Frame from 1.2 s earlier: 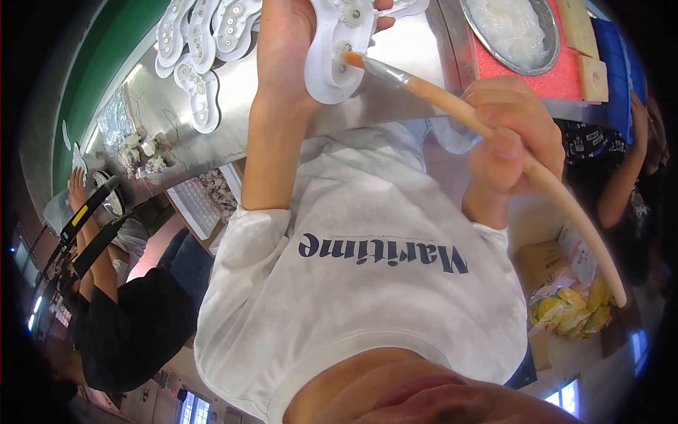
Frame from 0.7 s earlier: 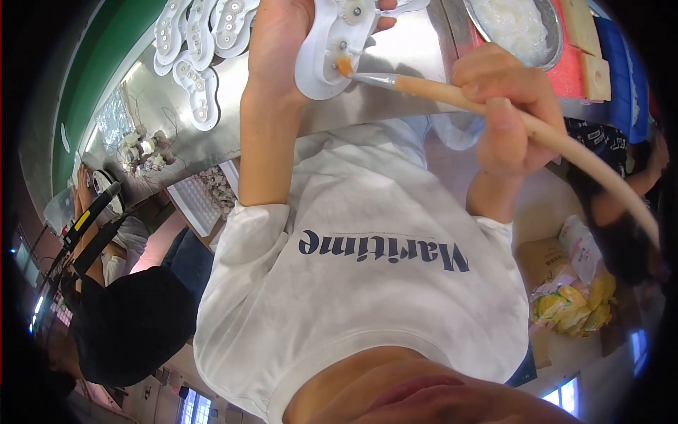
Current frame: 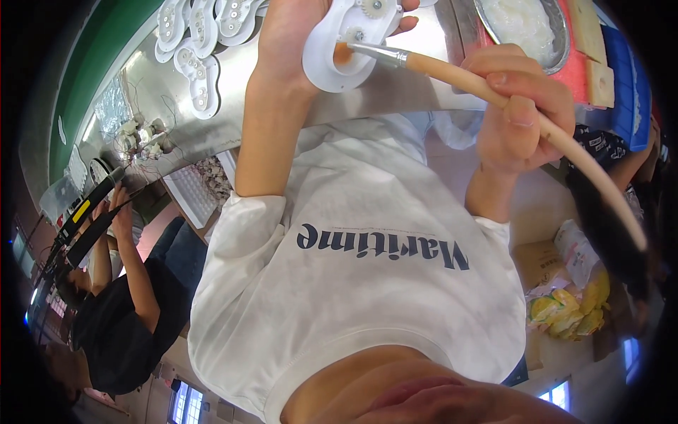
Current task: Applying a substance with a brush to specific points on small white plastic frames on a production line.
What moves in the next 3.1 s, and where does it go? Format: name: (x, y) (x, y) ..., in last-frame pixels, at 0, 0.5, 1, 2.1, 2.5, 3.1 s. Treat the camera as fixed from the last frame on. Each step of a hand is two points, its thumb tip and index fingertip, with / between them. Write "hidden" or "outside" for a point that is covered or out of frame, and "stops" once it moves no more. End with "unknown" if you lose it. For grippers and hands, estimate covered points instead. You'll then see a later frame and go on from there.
white plastic frame with gears: (360, 19) (358, 15) (353, 18) (349, 24) (357, 33) (356, 33)
long wooden-handled brush: (514, 107) (513, 148) (522, 114) (502, 150) (522, 115) (506, 112)
right hand: (516, 99)/(497, 75) (476, 110)/(476, 100) (505, 89)/(500, 79) (494, 126)/(493, 90) (513, 92)/(502, 52) (495, 89)/(492, 59)

